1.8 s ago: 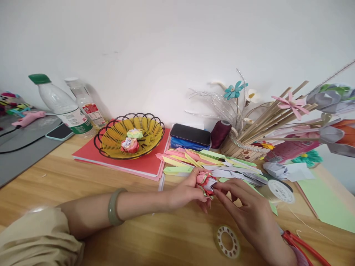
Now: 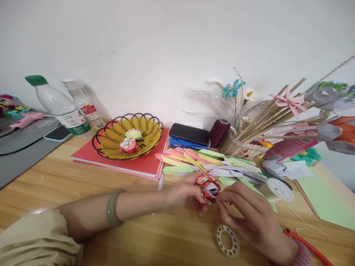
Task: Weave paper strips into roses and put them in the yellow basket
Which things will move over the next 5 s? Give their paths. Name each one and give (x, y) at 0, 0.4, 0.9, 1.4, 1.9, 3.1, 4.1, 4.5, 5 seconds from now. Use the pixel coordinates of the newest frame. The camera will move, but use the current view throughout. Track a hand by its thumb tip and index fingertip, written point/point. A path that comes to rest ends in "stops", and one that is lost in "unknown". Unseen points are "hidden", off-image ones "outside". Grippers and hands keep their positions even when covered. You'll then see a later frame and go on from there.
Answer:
left hand: (204, 202)/(215, 179) (203, 201)/(218, 185) (206, 201)/(213, 176) (207, 204)/(212, 177) (206, 203)/(211, 177) (204, 200)/(209, 176) (202, 203)/(212, 181) (201, 202)/(216, 184) (202, 194)/(214, 178)
right hand: (220, 200)/(216, 202) (230, 197)/(227, 198) (219, 197)/(214, 193) (221, 198)/(216, 199) (219, 197)/(214, 194) (214, 193)/(210, 203) (212, 197)/(209, 203) (224, 196)/(217, 196) (224, 196)/(217, 189)

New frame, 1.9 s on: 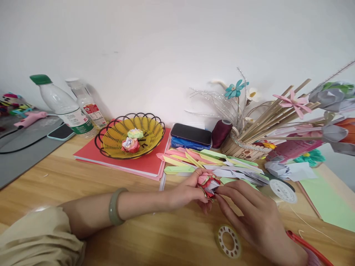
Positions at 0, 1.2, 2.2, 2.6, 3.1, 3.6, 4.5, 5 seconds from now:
left hand: (208, 203)/(213, 178) (206, 200)/(211, 176) (204, 203)/(214, 181) (203, 202)/(218, 185) (204, 195)/(216, 179) (204, 168)/(217, 197) (205, 168)/(218, 177) (204, 168)/(217, 178)
right hand: (221, 197)/(216, 194) (216, 194)/(212, 203) (215, 197)/(211, 204) (226, 197)/(220, 197) (226, 197)/(220, 190) (221, 196)/(218, 179) (223, 199)/(217, 185) (225, 198)/(213, 190)

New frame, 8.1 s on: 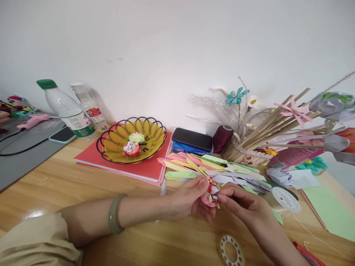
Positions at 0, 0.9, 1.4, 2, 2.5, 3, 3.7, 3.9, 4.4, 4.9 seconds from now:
left hand: (208, 179)/(211, 191) (208, 178)/(212, 191) (208, 177)/(218, 178) (209, 179)/(214, 180) (211, 181)/(214, 183) (212, 181)/(213, 183) (210, 180)/(212, 186) (211, 179)/(213, 186) (212, 182)/(214, 195) (211, 181)/(212, 191)
right hand: (217, 195)/(217, 204) (220, 200)/(216, 203) (228, 194)/(225, 195) (224, 200)/(219, 193) (225, 203)/(218, 196) (222, 203)/(217, 202) (223, 199)/(218, 203) (220, 198)/(219, 205) (227, 211)/(217, 201) (216, 197)/(218, 207)

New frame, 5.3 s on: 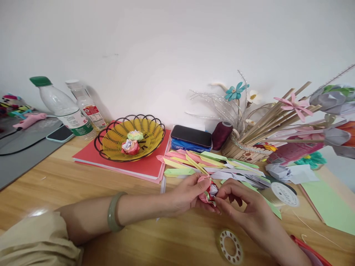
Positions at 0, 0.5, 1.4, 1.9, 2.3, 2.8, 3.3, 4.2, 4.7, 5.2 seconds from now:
multicolored woven paper rose: (209, 191) (206, 190) (211, 181) (211, 182) (213, 183) (216, 184) (213, 182) (211, 186) stops
left hand: (212, 178)/(210, 185) (210, 176)/(207, 184) (208, 175)/(211, 170) (218, 184)/(213, 170) (218, 185)/(212, 170) (215, 182)/(211, 171) (218, 193)/(208, 164) (210, 178)/(208, 175) (215, 182)/(213, 177) (214, 180)/(214, 178)
right hand: (216, 196)/(218, 205) (216, 198)/(212, 197) (223, 187)/(218, 191) (218, 187)/(216, 193) (222, 186)/(223, 194) (226, 186)/(229, 195) (228, 192)/(227, 197) (224, 196)/(219, 190) stops

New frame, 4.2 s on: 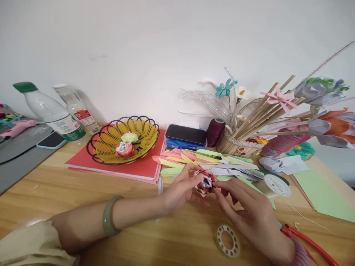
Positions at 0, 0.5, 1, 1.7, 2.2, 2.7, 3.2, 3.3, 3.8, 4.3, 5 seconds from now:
multicolored woven paper rose: (205, 183) (206, 184) (206, 184) (204, 188) stops
left hand: (204, 175)/(202, 172) (208, 178)/(208, 173) (207, 177)/(208, 174) (209, 179)/(211, 175) (210, 180)/(209, 177) (210, 181)/(209, 177) (211, 181)/(209, 179) (210, 182)/(210, 180) (210, 181)/(211, 180) (210, 182)/(210, 180) (210, 181)/(208, 178)
right hand: (219, 192)/(213, 186) (218, 192)/(213, 187) (218, 191)/(212, 187) (215, 194)/(208, 187) (214, 195)/(209, 189) (214, 196)/(208, 190) (213, 195)/(208, 191) (213, 193)/(208, 192) (215, 195)/(210, 192) (213, 190)/(212, 194) (215, 193)/(209, 188)

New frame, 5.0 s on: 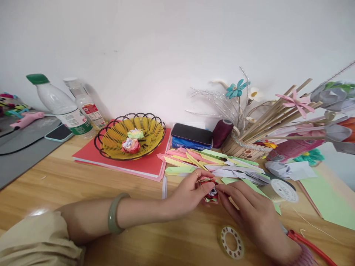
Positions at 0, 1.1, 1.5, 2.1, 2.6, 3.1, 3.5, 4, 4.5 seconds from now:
left hand: (218, 182)/(215, 179) (217, 184)/(216, 181) (218, 183)/(216, 181) (217, 183)/(216, 180) (217, 184)/(216, 181) (217, 181)/(215, 180) (217, 182)/(216, 181) (215, 181)/(215, 182) (212, 174)/(215, 177)
right hand: (222, 195)/(215, 189) (225, 199)/(217, 191) (222, 192)/(217, 193) (223, 194)/(216, 189) (223, 194)/(217, 194) (222, 192)/(216, 189) (220, 188)/(220, 195) (220, 189)/(218, 194) (221, 190)/(212, 184)

